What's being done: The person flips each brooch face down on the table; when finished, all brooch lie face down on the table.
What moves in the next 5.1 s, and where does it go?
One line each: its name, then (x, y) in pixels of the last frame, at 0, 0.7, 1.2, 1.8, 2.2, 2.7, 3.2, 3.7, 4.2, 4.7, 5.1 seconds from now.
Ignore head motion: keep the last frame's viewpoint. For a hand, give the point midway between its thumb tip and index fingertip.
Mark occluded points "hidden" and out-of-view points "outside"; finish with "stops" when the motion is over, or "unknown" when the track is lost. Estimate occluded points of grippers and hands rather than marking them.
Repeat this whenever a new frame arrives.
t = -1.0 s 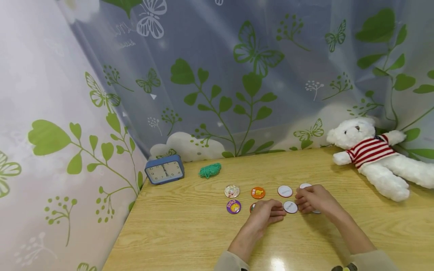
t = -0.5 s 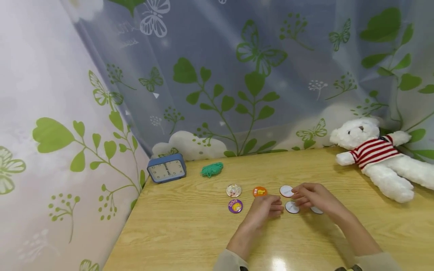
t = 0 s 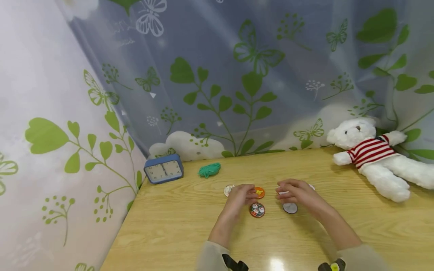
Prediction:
right hand: (276, 181) (264, 182) (263, 183) (262, 181) (259, 187) stops

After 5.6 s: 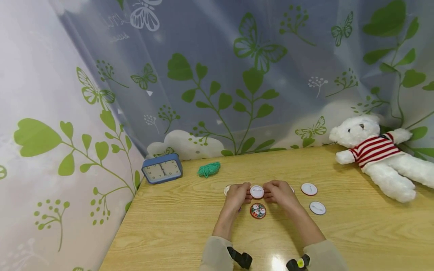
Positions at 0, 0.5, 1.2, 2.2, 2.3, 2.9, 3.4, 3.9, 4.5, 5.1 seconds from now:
dark multicolored round brooch with red rim: (258, 211) (258, 211) (258, 211) (258, 211) (258, 211) (258, 211) (259, 209) (261, 209) (261, 210) (262, 202)
left hand: (250, 184) (251, 185) (251, 184) (248, 191) (248, 194) (251, 201) (250, 201) (254, 203) (255, 204) (254, 196)
right hand: (261, 183) (262, 183) (262, 181) (262, 188) (262, 190) (263, 197) (262, 197) (262, 198) (262, 203) (264, 200)

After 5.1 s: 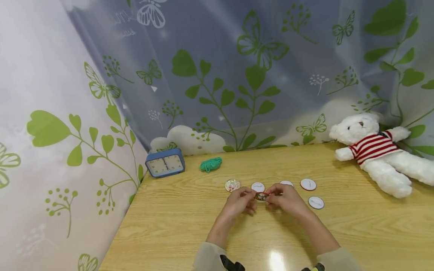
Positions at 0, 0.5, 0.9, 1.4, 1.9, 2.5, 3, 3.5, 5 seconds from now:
left hand: (254, 190) (256, 191) (255, 191) (255, 192) (256, 193) (254, 194) (254, 194) (253, 193) (220, 180)
right hand: (264, 194) (263, 192) (263, 192) (264, 195) (265, 197) (265, 195) (268, 191) (270, 189) (240, 178)

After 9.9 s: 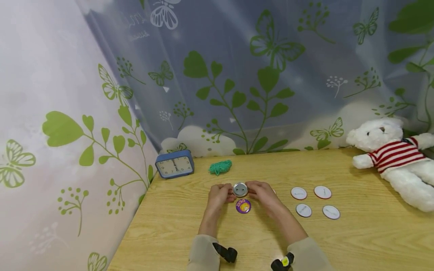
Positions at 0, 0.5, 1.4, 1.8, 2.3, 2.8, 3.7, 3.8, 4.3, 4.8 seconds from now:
left hand: (232, 185) (233, 186) (233, 194) (237, 203) (238, 205) (238, 209) (238, 203) (238, 201) (238, 196) (239, 197)
right hand: (246, 181) (246, 182) (244, 192) (246, 200) (245, 201) (243, 203) (247, 202) stops

